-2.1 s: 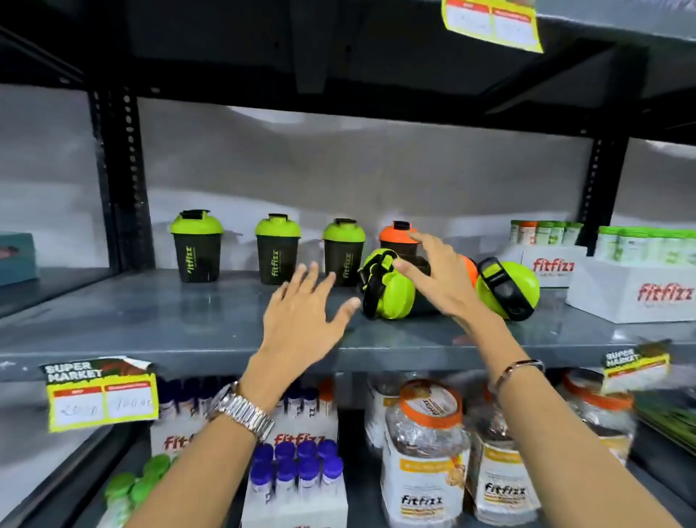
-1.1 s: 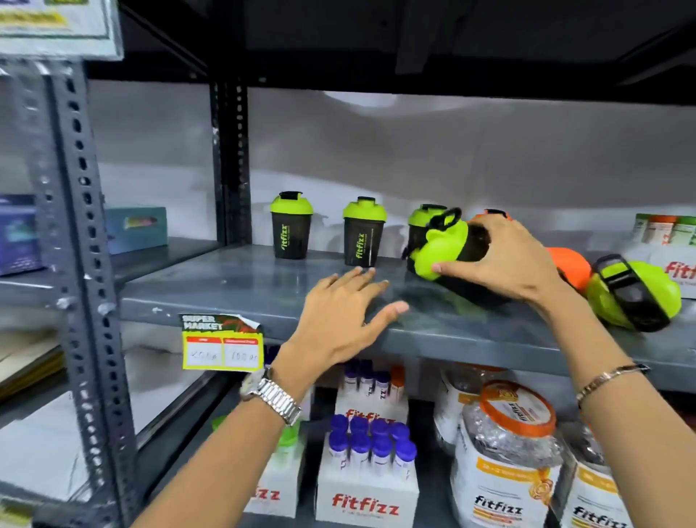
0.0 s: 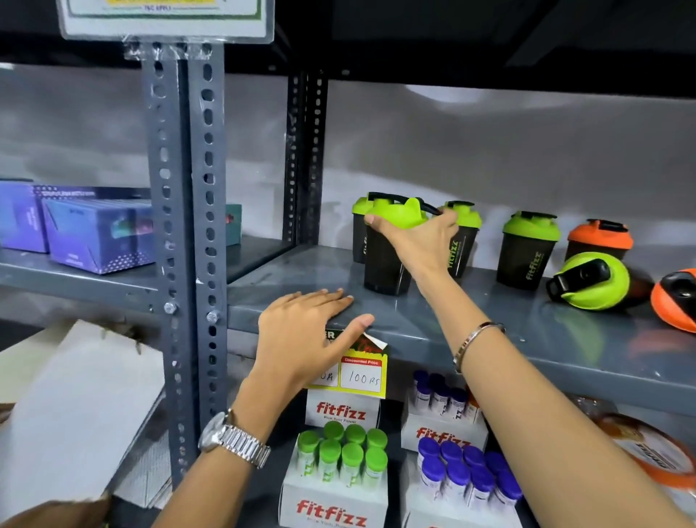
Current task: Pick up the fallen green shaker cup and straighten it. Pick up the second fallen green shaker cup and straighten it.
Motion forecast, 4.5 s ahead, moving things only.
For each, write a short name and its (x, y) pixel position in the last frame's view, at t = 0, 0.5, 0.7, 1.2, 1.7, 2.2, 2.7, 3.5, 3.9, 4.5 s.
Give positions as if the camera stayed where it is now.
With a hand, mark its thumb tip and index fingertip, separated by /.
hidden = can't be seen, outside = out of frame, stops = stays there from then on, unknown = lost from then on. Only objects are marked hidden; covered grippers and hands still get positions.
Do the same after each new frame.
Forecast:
black shaker cup with green lid: (599, 282) (599, 282) (599, 282) (599, 282) (599, 282) (599, 282) (599, 282) (566, 249) (478, 256) (478, 257)
left hand: (366, 315)/(348, 304) (365, 313)/(349, 303) (365, 313)/(350, 303) (365, 313)/(350, 304) (365, 313)/(350, 304) (363, 315)/(348, 305) (614, 365)/(574, 325) (537, 334)/(506, 306) (477, 336)/(449, 321) (476, 335)/(451, 324)
right hand: (366, 212)/(436, 208) (367, 213)/(432, 202) (375, 222)/(420, 204) (373, 223)/(416, 207) (374, 228)/(413, 211) (378, 228)/(421, 212) (563, 267)/(599, 216) (541, 271)/(559, 216) (469, 235)/(496, 217) (482, 232)/(503, 218)

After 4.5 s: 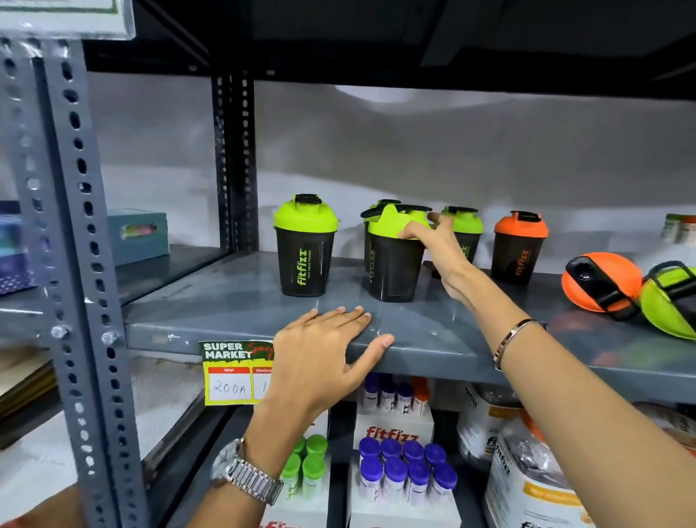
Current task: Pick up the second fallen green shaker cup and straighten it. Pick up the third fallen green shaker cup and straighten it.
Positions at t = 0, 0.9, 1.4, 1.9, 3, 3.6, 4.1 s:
black shaker cup with green lid: (672, 300) (672, 300) (672, 300) (672, 300) (672, 300) (685, 304) (556, 263)
left hand: (384, 332)/(368, 324) (383, 333)/(367, 324) (383, 334)/(367, 323) (383, 335)/(367, 322) (637, 402)/(611, 360) (626, 397)/(612, 349) (512, 344)/(485, 322)
right hand: (395, 229)/(423, 214) (377, 232)/(422, 212) (383, 234)/(427, 210) (383, 234)/(428, 212) (674, 292)/(686, 235) (684, 324)/(695, 264) (566, 208)/(565, 221)

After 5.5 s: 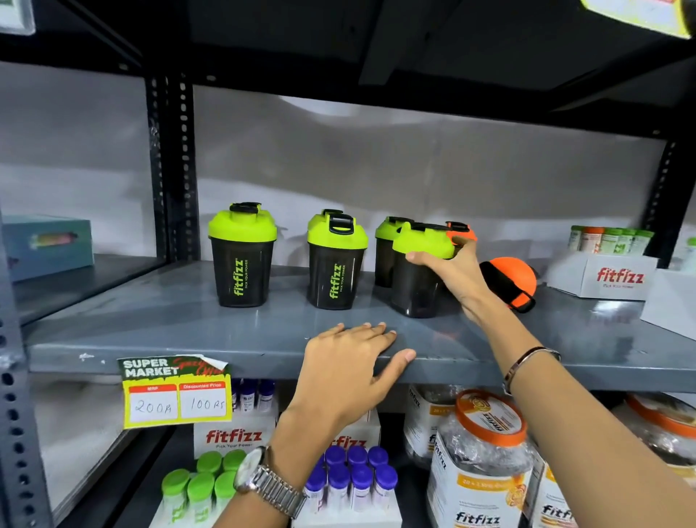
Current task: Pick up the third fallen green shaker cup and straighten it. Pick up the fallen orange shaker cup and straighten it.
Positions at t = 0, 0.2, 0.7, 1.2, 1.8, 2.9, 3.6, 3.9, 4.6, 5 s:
black shaker cup with orange lid: (508, 283) (508, 283) (508, 283) (508, 283) (508, 283) (498, 277) (494, 272) (488, 272) stops
left hand: (409, 349)/(394, 337) (411, 349)/(396, 333) (410, 348)/(396, 331) (410, 348)/(396, 333) (409, 350)/(394, 335) (468, 363)/(450, 336) (466, 362)/(460, 338) stops
right hand: (404, 256)/(444, 234) (405, 252)/(441, 234) (405, 256)/(445, 233) (414, 257)/(443, 236) (408, 254)/(444, 233) (484, 292)/(499, 258) (495, 239)/(498, 229) (492, 239)/(495, 221) (482, 272)/(494, 253) (485, 291)/(489, 263)

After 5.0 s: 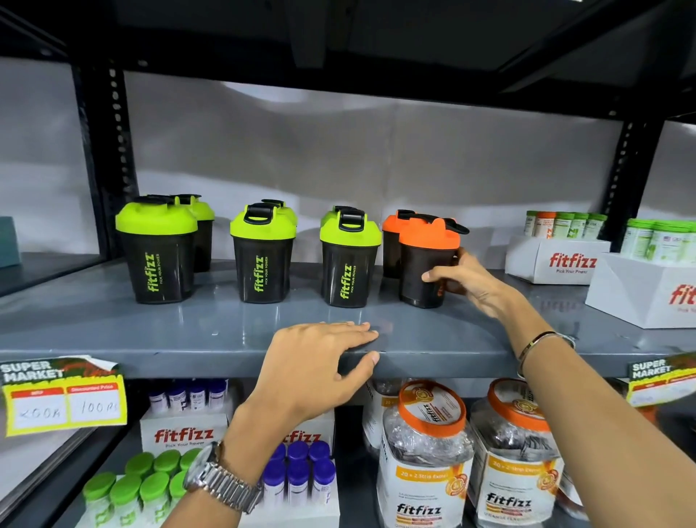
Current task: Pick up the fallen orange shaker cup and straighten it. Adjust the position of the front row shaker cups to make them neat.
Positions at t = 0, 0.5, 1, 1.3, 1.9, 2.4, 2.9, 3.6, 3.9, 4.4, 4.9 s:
left hand: (376, 351)/(378, 334) (377, 353)/(379, 334) (379, 351)/(341, 272) (355, 308)/(306, 264) (365, 307)/(352, 270) (366, 308)/(355, 270) (203, 284)/(176, 239) (185, 283)/(118, 254) (171, 281)/(108, 250) (176, 282)/(124, 255) (175, 281)/(123, 253)
right hand: (420, 280)/(430, 251) (420, 293)/(433, 257) (418, 306)/(432, 267) (417, 300)/(433, 267) (420, 300)/(426, 266) (420, 300)/(429, 268) (409, 278)/(412, 251) (241, 289)/(271, 265) (228, 288)/(266, 264) stops

